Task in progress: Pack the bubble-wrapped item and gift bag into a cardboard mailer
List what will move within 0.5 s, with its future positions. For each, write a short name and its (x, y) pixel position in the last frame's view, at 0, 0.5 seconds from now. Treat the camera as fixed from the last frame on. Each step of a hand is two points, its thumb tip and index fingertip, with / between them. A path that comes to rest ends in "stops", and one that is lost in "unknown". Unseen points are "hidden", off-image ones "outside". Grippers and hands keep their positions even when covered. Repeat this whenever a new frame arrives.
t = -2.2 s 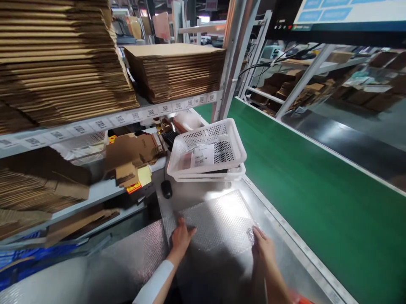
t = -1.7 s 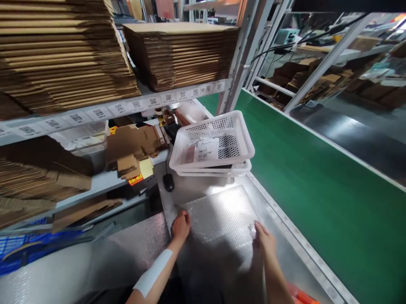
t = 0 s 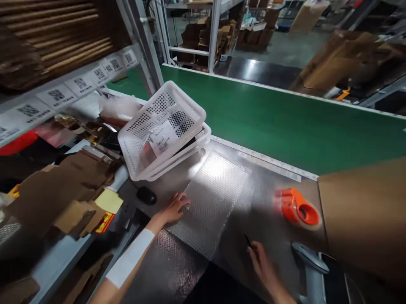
slim black utility knife: (249, 242) (197, 218)
left hand: (179, 212)/(189, 205) (176, 207)/(184, 198)
right hand: (247, 246)/(245, 244) (201, 223)/(199, 222)

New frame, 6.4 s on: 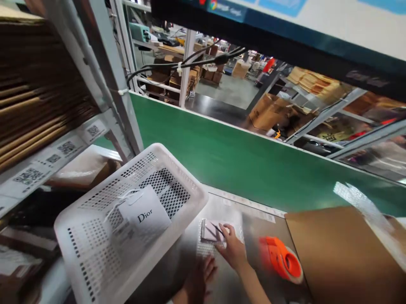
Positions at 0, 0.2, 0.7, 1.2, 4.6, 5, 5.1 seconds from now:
clear bubble wrap sheet: hidden (208, 245) (215, 250) (218, 252) (221, 274) stops
slim black utility knife: (219, 230) (211, 225) (208, 225) (206, 225) (219, 235) (218, 257) (218, 260)
small pink box: (212, 231) (207, 228) (208, 229) (211, 230) hidden (134, 234) (134, 234)
right hand: (220, 242)/(219, 225) (217, 242)/(213, 220) (214, 241)/(209, 220) (213, 241)/(210, 218) (219, 258)/(219, 236) (218, 278)/(218, 255) (217, 285)/(218, 262)

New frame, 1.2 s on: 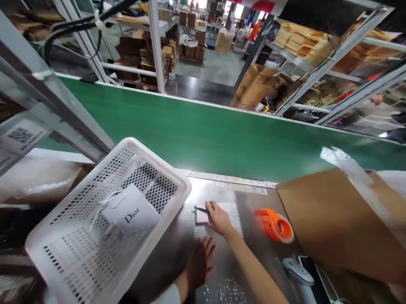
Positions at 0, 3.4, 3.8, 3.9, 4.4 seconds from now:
clear bubble wrap sheet: (216, 232) (221, 250) (223, 251) (222, 251) (219, 255)
slim black utility knife: (202, 210) (216, 217) (217, 236) (217, 239) (221, 282)
small pink box: (203, 216) hidden (120, 238) stops
left hand: (214, 271)/(218, 244) (211, 208)/(217, 205) stops
right hand: (210, 223)/(205, 203) (217, 237)/(216, 218) (218, 254)/(217, 234) (218, 261)/(217, 240) outside/(222, 287)

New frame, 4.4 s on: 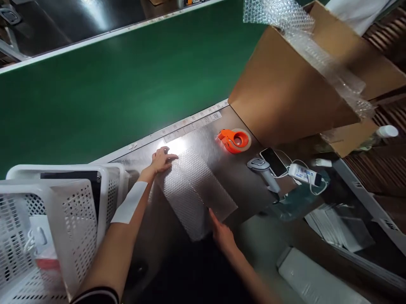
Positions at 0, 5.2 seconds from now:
clear bubble wrap sheet: (195, 194) (176, 181)
small pink box: (49, 269) (172, 156)
left hand: (171, 164)/(176, 158) (171, 162)/(169, 145)
right hand: (217, 227)/(209, 210) (185, 157)/(179, 142)

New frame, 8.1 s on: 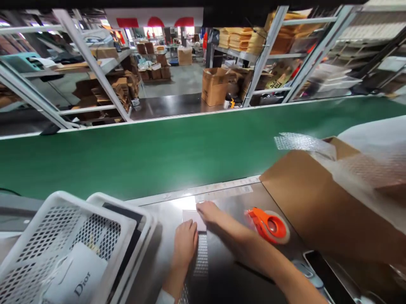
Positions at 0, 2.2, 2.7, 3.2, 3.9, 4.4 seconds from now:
clear bubble wrap sheet: (200, 253) (187, 286) (188, 287) (191, 274) (191, 281) (189, 296)
small pink box: (193, 220) (188, 262) (188, 274) (195, 246) (198, 237) (196, 259)
left hand: (192, 230)/(195, 221) (195, 290)/(186, 268) (190, 292)/(190, 285) unknown
right hand: (200, 210)/(198, 212) (198, 265)/(194, 261) (204, 286)/(195, 282) (197, 257)/(199, 252) (203, 249)/(198, 244) (202, 272)/(196, 248)

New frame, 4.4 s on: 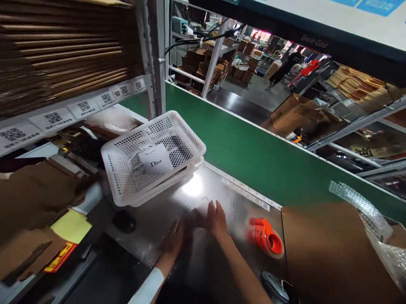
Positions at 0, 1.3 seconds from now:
clear bubble wrap sheet: (189, 224) (177, 258)
small pink box: (204, 211) (191, 229)
right hand: (204, 220)/(208, 205) (193, 240)/(201, 217)

